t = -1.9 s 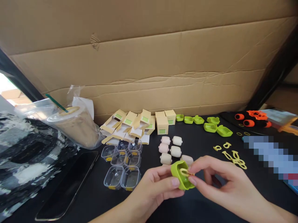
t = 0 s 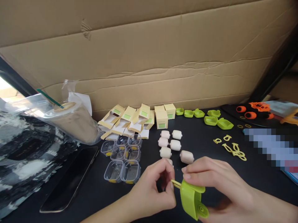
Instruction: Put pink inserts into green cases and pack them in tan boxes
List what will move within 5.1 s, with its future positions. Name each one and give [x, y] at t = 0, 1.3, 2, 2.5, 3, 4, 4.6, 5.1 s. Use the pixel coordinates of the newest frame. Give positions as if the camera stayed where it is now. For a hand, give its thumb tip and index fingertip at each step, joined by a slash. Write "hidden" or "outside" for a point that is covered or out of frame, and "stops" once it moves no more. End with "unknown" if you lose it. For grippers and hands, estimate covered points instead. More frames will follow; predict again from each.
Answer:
green plastic case lid: [193, 199] [180, 171] [175, 180] [176, 183] [175, 184] [178, 185] [176, 185] [176, 182]
pink roller insert: [187, 157] [196, 151] [185, 181] [189, 188] [185, 193] [187, 199] [186, 198] [187, 195]
left hand: [173, 188]/[171, 184] [179, 176]/[179, 162] [181, 172]/[188, 166] [182, 179]/[187, 167] [186, 190]/[184, 173] [184, 191]/[186, 177] [182, 189]/[186, 174] [197, 205]/[189, 173]
right hand: [194, 200]/[186, 183] [195, 159]/[188, 144] [192, 181]/[177, 170] [185, 191]/[176, 176] [187, 194]/[172, 185] [188, 197]/[177, 200] [184, 201]/[177, 199] [183, 197]/[174, 194]

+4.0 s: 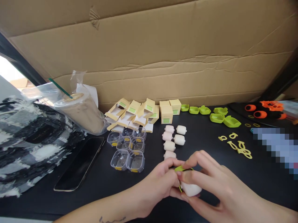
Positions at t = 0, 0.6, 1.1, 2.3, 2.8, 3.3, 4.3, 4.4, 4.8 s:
green plastic case lid: [182, 175] [180, 175] [180, 172] [200, 162] [225, 129] [219, 129] [189, 153] stops
yellow plastic loop: hidden hidden hidden hidden hidden [223, 124] [190, 148] [190, 148] [189, 151]
pink roller insert: [191, 187] [191, 186] [191, 184] [199, 159] [203, 131] [205, 134] hidden hidden hidden
clear plastic case base: [136, 161] [136, 161] [136, 161] [136, 161] [137, 167] [196, 158] [185, 160] [185, 160] [189, 163]
left hand: [187, 180]/[189, 169] [186, 179]/[190, 166] [200, 194]/[192, 165] [186, 193]/[174, 158] [126, 176]/[133, 179] [192, 169]/[194, 154] [192, 174]/[186, 135] [193, 175]/[186, 133] [155, 113]/[155, 108]
right hand: [191, 187]/[180, 188] [188, 189]/[181, 188] [187, 186]/[178, 182] [197, 171]/[197, 147] [206, 142]/[205, 120] [208, 137]/[207, 120] [192, 164]/[186, 151] [192, 163]/[186, 151] [193, 165]/[188, 155]

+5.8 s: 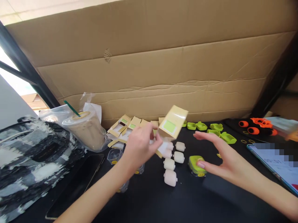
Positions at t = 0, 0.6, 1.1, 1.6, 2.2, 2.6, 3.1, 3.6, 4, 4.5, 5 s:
tan box with green label: [172, 125] [187, 137] [188, 137] [183, 138] [188, 140] [189, 140] [191, 141] [192, 142] [192, 142] [193, 143] [191, 141]
left hand: [155, 133]/[156, 132] [185, 165]/[187, 155] [180, 168]/[190, 144] [179, 151]/[182, 138] [184, 154]/[190, 147] [185, 154]/[192, 148] [185, 158]/[194, 151] [192, 170]/[197, 156] [192, 169]/[196, 156] [192, 169]/[196, 158] [187, 158]/[186, 141]
right hand: [197, 159]/[195, 135] [193, 182]/[188, 150] [196, 177]/[194, 149] [201, 175]/[193, 171] [207, 163]/[201, 160] [207, 164]/[201, 164] [207, 165]/[202, 165] [208, 166]/[203, 166] [207, 166]/[203, 167] [208, 168]/[203, 169] [210, 165]/[202, 170]

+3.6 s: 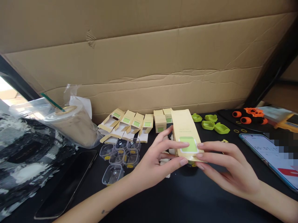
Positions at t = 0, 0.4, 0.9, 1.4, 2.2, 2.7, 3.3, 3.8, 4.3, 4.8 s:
green plastic case lid: [191, 162] [191, 162] [191, 162] [191, 162] [199, 157] [192, 149] [195, 144] [194, 151] [195, 160] [193, 162]
yellow plastic loop: hidden hidden hidden hidden hidden hidden [197, 141] [203, 148] [196, 158] [193, 158]
clear plastic case base: [192, 165] [192, 165] [192, 165] [192, 165] hidden hidden [189, 147] [182, 153] [188, 167] [191, 172]
tan box with green label: [186, 134] [186, 134] [187, 136] [185, 133] [183, 150] [198, 169] [196, 169] [194, 172] [193, 174] [191, 174]
left hand: [186, 164]/[191, 149] [185, 162]/[190, 149] [185, 163]/[190, 151] [180, 152]/[180, 133] [180, 170]/[170, 135] [189, 188]/[181, 156] [188, 186]/[180, 158] [190, 186]/[181, 157] [188, 183]/[182, 158] [187, 182]/[184, 155]
right hand: [202, 158]/[197, 158] [201, 158]/[197, 159] [202, 159]/[196, 161] [204, 157]/[196, 162] [199, 163]/[190, 144] [201, 162]/[188, 151] [196, 152]/[190, 139] [193, 165]/[186, 140] [196, 171]/[185, 151] [195, 174]/[180, 154]

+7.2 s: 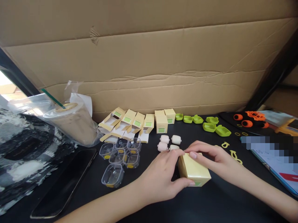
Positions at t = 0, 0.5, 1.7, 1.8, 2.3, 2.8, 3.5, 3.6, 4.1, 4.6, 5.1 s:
tan box with green label: [194, 170] [194, 170] [178, 122] [175, 124] stops
green plastic case lid: [209, 127] [209, 127] [209, 127] [209, 127] [209, 127] [209, 126] [184, 130] [178, 150] [177, 149] [175, 142] [179, 145]
yellow plastic loop: hidden hidden [219, 149] [219, 149] [219, 149] [219, 149] [216, 148] [216, 148] [214, 148] [207, 131] [190, 140]
left hand: [194, 185]/[187, 159] [194, 184]/[187, 164] [182, 176]/[188, 159] [182, 177]/[188, 156] [179, 166]/[180, 144] [169, 157]/[172, 155] [181, 155]/[178, 140] [182, 150]/[179, 141] [178, 144]/[181, 140] [170, 134]/[178, 141] [174, 142]/[182, 143]
right hand: [190, 154]/[183, 157] [187, 153]/[184, 155] [178, 122]/[176, 118] [175, 123]/[173, 118] [176, 124]/[176, 113] [203, 124]/[203, 121] [192, 138]/[189, 139] [189, 155]/[183, 156] [211, 151]/[210, 147] [202, 134]/[204, 134] [193, 143]/[193, 141]

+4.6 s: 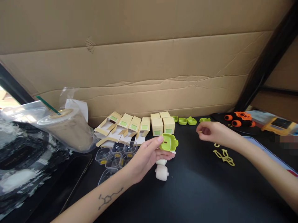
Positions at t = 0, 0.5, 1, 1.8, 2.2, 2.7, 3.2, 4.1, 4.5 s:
green plastic case lid: [169, 143] [173, 147] [180, 152] [177, 152] [179, 155] [184, 160] [188, 166] [173, 156] [156, 139]
yellow plastic loop: [200, 132] [184, 142] [181, 151] hidden hidden [170, 157] [172, 161] hidden hidden
left hand: [164, 136]/[172, 142] [169, 144]/[176, 144] [175, 150]/[177, 154] [178, 156]/[181, 152] [169, 156]/[171, 163] [170, 164]/[168, 163] [176, 167]/[167, 165] [176, 147]/[176, 148] [162, 137]/[160, 132]
right hand: [196, 135]/[198, 136] [185, 143]/[185, 142] [180, 151]/[179, 155] [182, 152]/[181, 157] [181, 154]/[181, 159] [178, 170]/[175, 151] [182, 178]/[177, 157] [176, 159]/[173, 141] [168, 182]/[162, 174]

